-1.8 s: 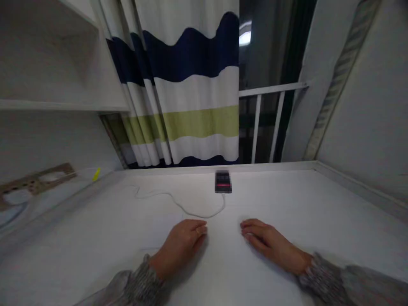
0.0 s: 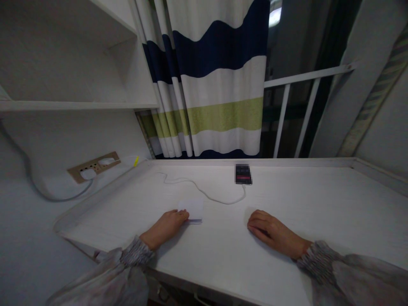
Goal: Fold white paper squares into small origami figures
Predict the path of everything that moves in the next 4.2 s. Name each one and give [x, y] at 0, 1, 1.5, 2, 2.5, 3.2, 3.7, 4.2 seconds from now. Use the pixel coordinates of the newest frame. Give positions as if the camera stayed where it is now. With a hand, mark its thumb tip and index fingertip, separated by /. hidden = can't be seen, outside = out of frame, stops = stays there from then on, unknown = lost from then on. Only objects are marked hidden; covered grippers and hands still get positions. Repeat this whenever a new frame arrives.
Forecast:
white paper square: [191, 210] [265, 226] [266, 213] [262, 203] [265, 204] stops
left hand: [183, 218]/[187, 222] [257, 238]/[257, 238] [257, 238]/[255, 233] [254, 208]/[256, 210] [258, 214]/[263, 212] [257, 212]/[259, 216] [256, 210]/[260, 217] [256, 210]/[254, 218]
right hand: [250, 228]/[248, 234] [270, 238]/[263, 228] [273, 229]/[271, 234] [279, 229]/[270, 225] [273, 214]/[273, 219] [272, 212]/[272, 217] [272, 211]/[274, 218] [274, 210]/[277, 205]

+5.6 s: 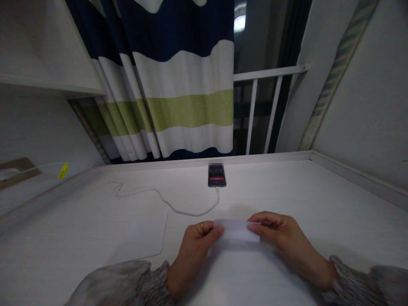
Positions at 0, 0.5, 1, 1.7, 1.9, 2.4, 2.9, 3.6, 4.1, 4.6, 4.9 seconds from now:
white paper square: [237, 230] [237, 232] [238, 243] [239, 248] [240, 261] [241, 268] [241, 273] [244, 285] [245, 282] [244, 276] [244, 272]
left hand: [226, 227]/[227, 239] [226, 227]/[228, 238] [231, 238]/[229, 238] [229, 251]/[232, 252] [234, 266]/[236, 268] [233, 280]/[238, 281] [220, 302]/[239, 286] outside/[238, 285] outside/[238, 288] stops
right hand: [248, 225]/[247, 227] [248, 226]/[248, 226] [246, 235]/[246, 236] [257, 248]/[248, 254] [257, 264]/[253, 270] [260, 273]/[247, 278] [272, 293]/[244, 279] outside/[241, 286] outside/[242, 278] [266, 301]/[240, 257] [271, 269]/[254, 254]

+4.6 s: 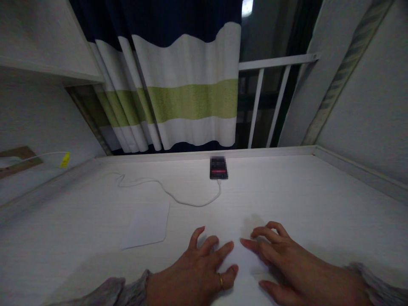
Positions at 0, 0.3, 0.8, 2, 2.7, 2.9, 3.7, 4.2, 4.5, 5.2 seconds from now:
white paper square: [245, 263] [245, 259] [243, 260] [244, 261] [245, 258] [244, 257] [239, 226] [242, 228] [242, 233] [245, 231]
left hand: [225, 295]/[239, 271] [224, 296]/[240, 272] outside/[241, 273] outside/[245, 250] [232, 262]/[234, 251] [234, 268]/[233, 246] [233, 213]/[236, 219] [236, 218]/[233, 217] [237, 220]/[237, 218] [240, 225]/[239, 218]
right hand: [266, 285]/[241, 245] [272, 257]/[255, 242] [262, 280]/[236, 254] [263, 282]/[240, 258] [257, 268]/[252, 242] [263, 275]/[257, 250] [242, 213]/[241, 222] [241, 222]/[235, 223] [243, 224]/[232, 220] [255, 230]/[235, 217]

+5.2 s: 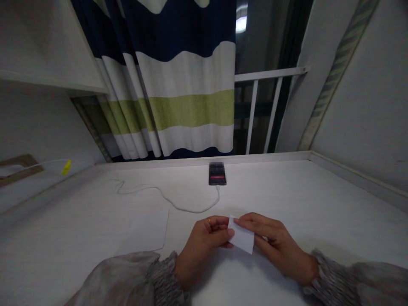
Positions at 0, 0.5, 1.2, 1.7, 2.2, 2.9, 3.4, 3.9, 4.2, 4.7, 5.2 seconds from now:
white paper square: [242, 236] [246, 240] [246, 235] [246, 235] [246, 239] [245, 233] [244, 254] [239, 245] [238, 243] [233, 238] [240, 235]
left hand: [237, 230]/[236, 223] [238, 239]/[236, 226] [236, 234]/[223, 219] [235, 234]/[222, 222] [235, 233]/[226, 227] [235, 229]/[223, 222] [239, 231]/[238, 233] [232, 224]/[231, 230] [229, 221]/[227, 227] [227, 218]/[224, 225] [232, 217]/[235, 225]
right hand: [252, 235]/[232, 222] [244, 226]/[238, 231] [248, 224]/[245, 229] [250, 225]/[245, 228] [250, 226]/[246, 234] [246, 219]/[245, 231] [238, 232]/[238, 246] [237, 231]/[242, 247] [240, 227]/[251, 247] [239, 224]/[242, 233] [242, 221]/[248, 233]

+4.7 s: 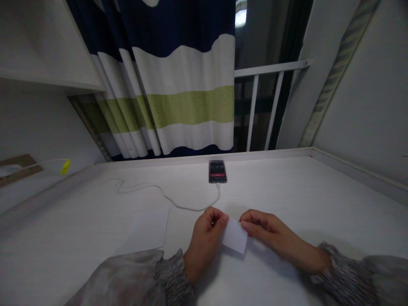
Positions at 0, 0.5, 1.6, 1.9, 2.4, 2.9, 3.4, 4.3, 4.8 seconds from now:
white paper square: [235, 236] [241, 233] [229, 244] [232, 244] [238, 239] [238, 241] [236, 246] [236, 249] [236, 249]
left hand: [228, 216]/[225, 223] [233, 215]/[236, 223] [230, 222]/[228, 230] [230, 227]/[231, 233] [234, 225]/[235, 228] [237, 226]/[236, 238] [236, 225]/[237, 237] [238, 224]/[234, 237] [240, 227]/[236, 236]
right hand: [241, 222]/[243, 231] [244, 219]/[250, 231] [242, 226]/[236, 231] [238, 256]/[232, 226] [245, 225]/[240, 227] [244, 224]/[241, 228] [252, 233]/[239, 235] [258, 237]/[232, 236] [242, 230]/[240, 245]

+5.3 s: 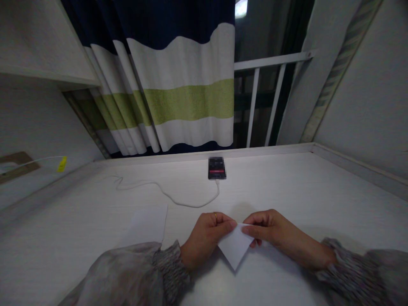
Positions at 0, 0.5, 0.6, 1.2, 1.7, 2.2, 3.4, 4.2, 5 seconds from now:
white paper square: [235, 244] [237, 249] [237, 250] [236, 254] [235, 253] [231, 239] [240, 259] [230, 234] [244, 223]
left hand: [239, 222]/[236, 231] [243, 228]/[239, 233] [244, 230]/[239, 233] [244, 233]/[240, 235] [242, 231]/[238, 235] [235, 224]/[231, 227] [246, 236]/[243, 240] [231, 215]/[226, 221] [236, 218]/[234, 218]
right hand: [241, 229]/[242, 238] [241, 230]/[245, 245] [242, 231]/[245, 246] [239, 233]/[245, 249] [242, 233]/[246, 249] [251, 210]/[248, 223] [244, 236]/[255, 243] [251, 232]/[243, 219] [243, 219]/[238, 229]

